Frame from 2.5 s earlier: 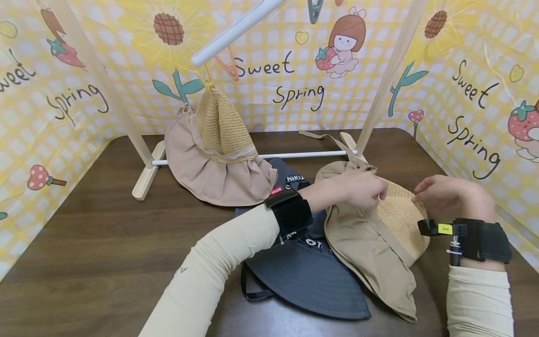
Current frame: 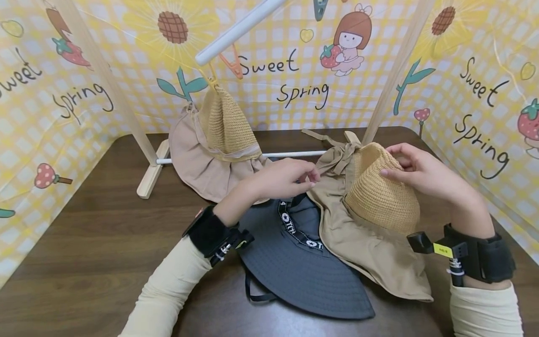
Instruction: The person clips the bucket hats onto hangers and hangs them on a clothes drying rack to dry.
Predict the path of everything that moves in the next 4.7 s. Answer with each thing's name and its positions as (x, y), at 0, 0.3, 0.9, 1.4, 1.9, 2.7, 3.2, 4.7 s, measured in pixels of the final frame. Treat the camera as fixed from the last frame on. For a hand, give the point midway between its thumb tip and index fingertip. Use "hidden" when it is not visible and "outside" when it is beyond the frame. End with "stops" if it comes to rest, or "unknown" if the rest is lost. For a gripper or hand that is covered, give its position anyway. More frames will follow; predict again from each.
straw hat with khaki fabric brim: (371, 208) (368, 204) (365, 188) (358, 177) (350, 160) (337, 146) (323, 140) (326, 146)
left hand: (308, 183) (299, 184) (279, 167) (269, 161) (267, 160) (265, 160) (262, 159) (250, 151)
right hand: (372, 163) (370, 160) (375, 137) (364, 122) (355, 109) (343, 95) (329, 94) (314, 103)

